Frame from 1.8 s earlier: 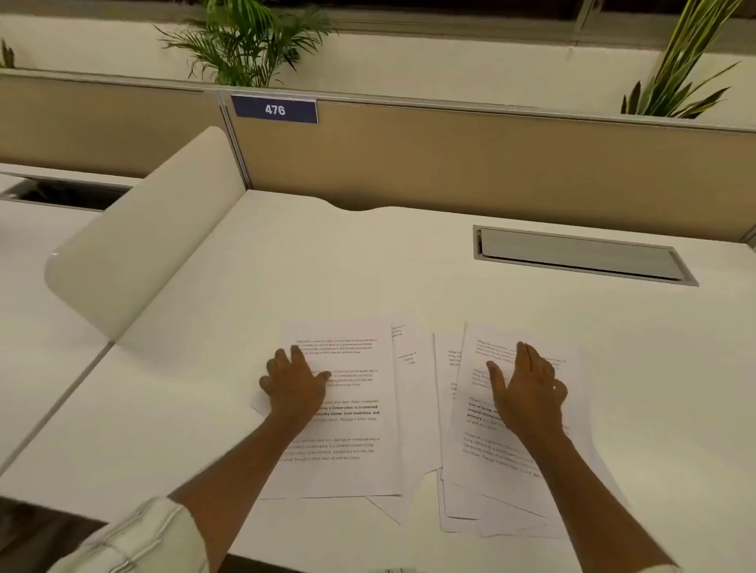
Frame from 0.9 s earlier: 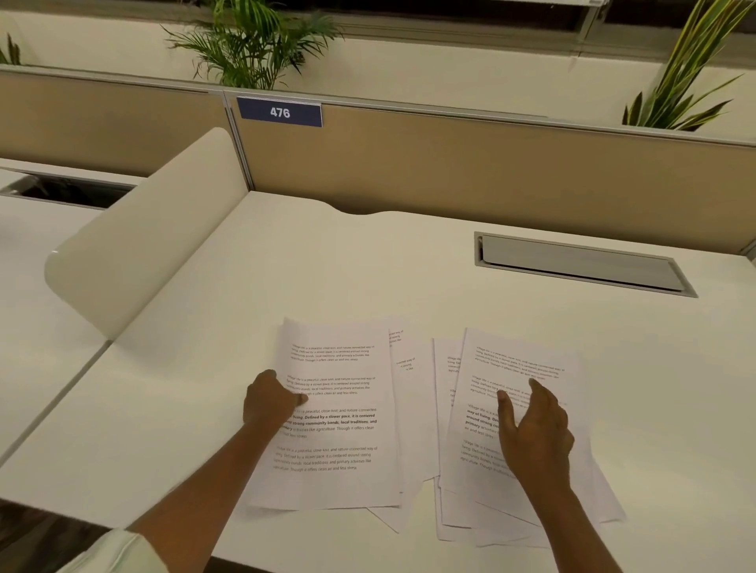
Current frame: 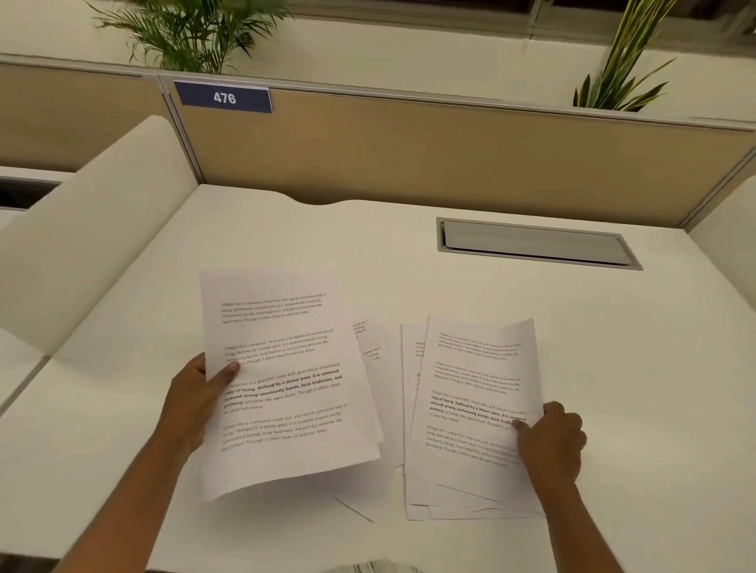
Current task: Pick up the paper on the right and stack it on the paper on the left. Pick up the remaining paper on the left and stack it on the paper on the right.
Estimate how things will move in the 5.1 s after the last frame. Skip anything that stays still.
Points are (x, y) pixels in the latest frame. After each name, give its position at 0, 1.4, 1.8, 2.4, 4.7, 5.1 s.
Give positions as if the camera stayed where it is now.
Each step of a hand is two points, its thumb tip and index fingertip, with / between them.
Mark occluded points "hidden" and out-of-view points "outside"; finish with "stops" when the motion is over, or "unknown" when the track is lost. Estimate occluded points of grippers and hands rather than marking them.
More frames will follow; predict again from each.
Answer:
stack of printed white paper: (283, 380) (347, 424) (287, 389) (255, 385) (494, 395) (458, 392)
printed white paper sheet: (478, 408) (346, 409) (288, 379) (255, 377) hidden hidden
printed white paper sheet: hidden (483, 412) (466, 417) (468, 412) (497, 390) (461, 387)
mostly blank white paper sheet: (380, 408) (380, 408) (380, 408) (380, 408) (329, 404) (282, 395)
left hand: (239, 365)/(238, 353) (308, 388)/(311, 370) (243, 377)/(251, 358) (206, 374)/(212, 357) (269, 402)/(258, 406) (296, 291)/(247, 247)
right hand: (521, 426)/(547, 419) (395, 401)/(410, 369) (514, 454)/(556, 453) (536, 445)/(541, 440) (546, 411)/(543, 402) (501, 400)/(513, 364)

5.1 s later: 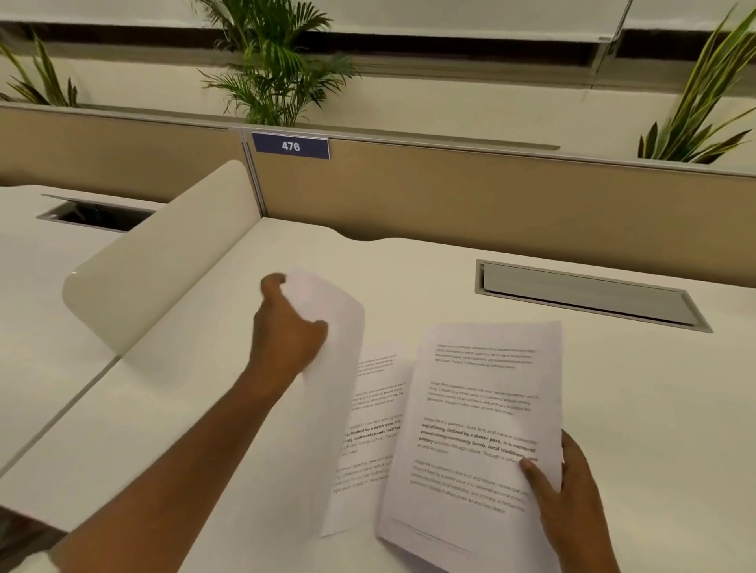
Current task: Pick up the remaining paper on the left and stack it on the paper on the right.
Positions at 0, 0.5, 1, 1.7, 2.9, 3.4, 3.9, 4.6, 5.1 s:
stack of printed white paper: (478, 443) (401, 474) (403, 489) (430, 485) (521, 430) (467, 429) (412, 428) (376, 449) (310, 428)
mostly blank white paper sheet: (301, 419) (407, 445) (410, 460) (434, 467) (520, 406) (482, 405) (442, 404) (376, 445) hidden
printed white paper sheet: (369, 437) (369, 437) (369, 437) (351, 425) (323, 400) (341, 460) hidden hidden hidden
left hand: (323, 322)/(285, 278) (447, 362)/(430, 282) (480, 384)/(452, 310) (351, 425)/(290, 418) (295, 388)/(293, 380) (337, 428)/(340, 415) (363, 434)/(363, 434) (329, 402)/(350, 415) (280, 438)/(292, 412)
right hand: (521, 458)/(538, 420) (444, 425)/(437, 434) (441, 461)/(444, 448) (480, 525)/(489, 499) (576, 482)/(589, 436) unknown

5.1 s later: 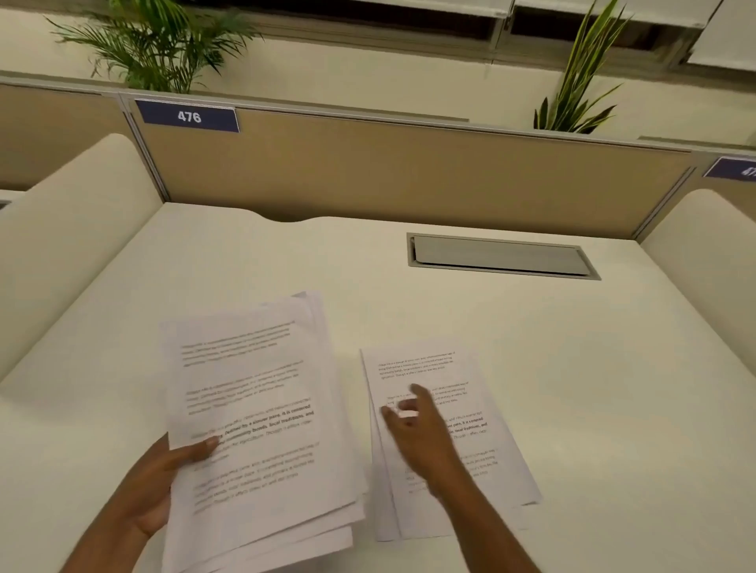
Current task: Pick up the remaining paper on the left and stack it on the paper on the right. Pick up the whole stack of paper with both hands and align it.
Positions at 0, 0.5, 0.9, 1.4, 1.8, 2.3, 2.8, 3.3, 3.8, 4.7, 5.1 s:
stack of printed white paper: (257, 428) (240, 424) (238, 424) (270, 410) (342, 428) (355, 325) (352, 362) (358, 366) (364, 370) (323, 331) (329, 392)
printed white paper sheets: (449, 435) (434, 437) (433, 431) (393, 363) (315, 431) hidden hidden hidden hidden hidden hidden
left hand: (224, 446)/(235, 415) (201, 435)/(218, 406) (197, 435)/(212, 404) (245, 420)/(252, 392) (291, 409)/(300, 401) (298, 348)/(297, 332) (318, 358)/(305, 333) (325, 369)/(308, 340) (333, 380)/(321, 354) (325, 373)/(311, 351) (335, 417)/(324, 408)
right hand: (383, 409)/(408, 384) (469, 441)/(510, 431) (475, 432)/(489, 423) (462, 394)/(458, 371) (392, 434)/(412, 413) (406, 377)/(414, 357) (392, 373)/(412, 345) (385, 382)/(398, 358) (383, 387)/(399, 363) (404, 405)/(417, 398) (389, 424)/(387, 404)

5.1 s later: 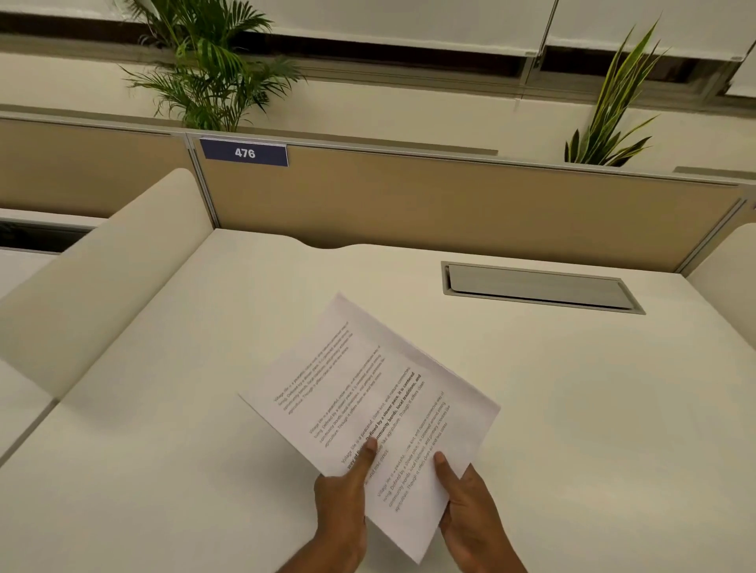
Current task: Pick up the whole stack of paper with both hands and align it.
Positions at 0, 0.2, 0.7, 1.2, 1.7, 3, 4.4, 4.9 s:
stack of printed white paper: (372, 419) (381, 428) (400, 441) (399, 401) (399, 408) (381, 407) (406, 373) (403, 340)
left hand: (380, 445)/(367, 436) (360, 444)/(348, 428) (326, 417)/(319, 401) (326, 406)/(318, 392) (338, 418)/(328, 398) (328, 374)/(325, 371) (320, 382)/(320, 391) (329, 381)/(342, 376)
right hand: (433, 456)/(430, 435) (448, 457)/(444, 438) (482, 455)/(470, 447) (482, 432)/(471, 420) (458, 433)/(464, 413) (510, 422)/(495, 400) (467, 451)/(450, 454) (459, 402)/(449, 413)

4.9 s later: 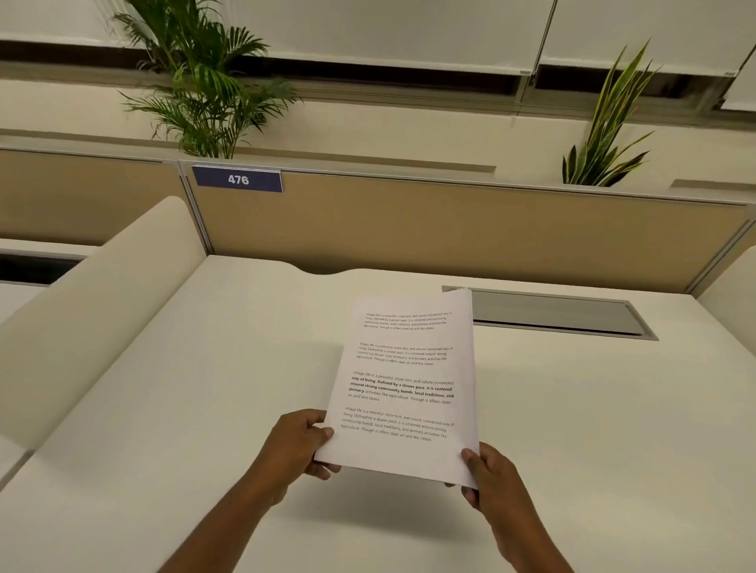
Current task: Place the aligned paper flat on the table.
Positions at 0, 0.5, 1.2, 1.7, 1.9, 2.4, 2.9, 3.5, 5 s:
stack of printed white paper: (404, 384) (399, 304) (401, 296) (428, 291) (427, 288) (403, 298) (404, 305) (404, 304) (398, 311)
left hand: (324, 433)/(338, 426) (342, 336)/(352, 331) (347, 337)/(356, 324) (352, 333)/(366, 324) (364, 336)/(364, 322) (373, 303)/(372, 296) (382, 323)/(375, 309) (382, 330)/(375, 316) (355, 315)/(355, 311)
right hand: (468, 455)/(456, 467) (447, 346)/(443, 353) (442, 345)/(440, 344) (453, 317)/(454, 310) (460, 312)/(455, 306) (437, 319)/(433, 310) (430, 335)/(435, 323) (426, 343)/(434, 329) (441, 323)/(441, 329)

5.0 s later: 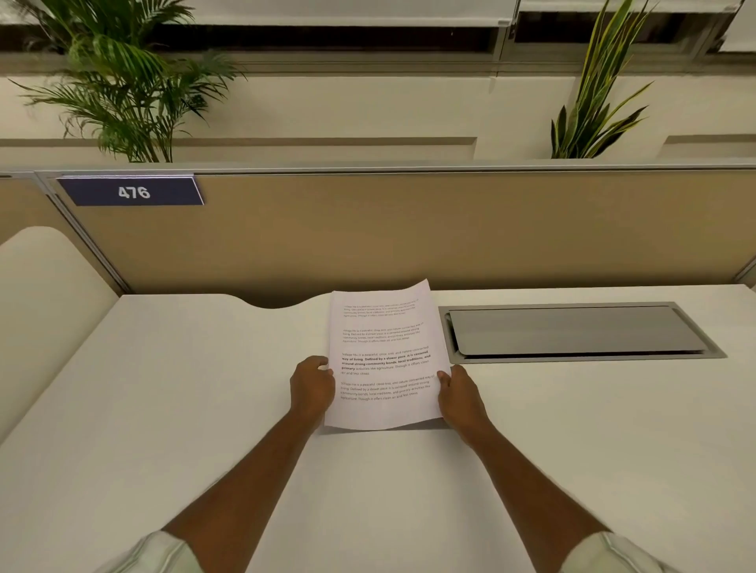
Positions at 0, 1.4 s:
left hand: (325, 371)/(324, 363) (313, 381)/(313, 382)
right hand: (445, 372)/(444, 376) (457, 384)/(469, 376)

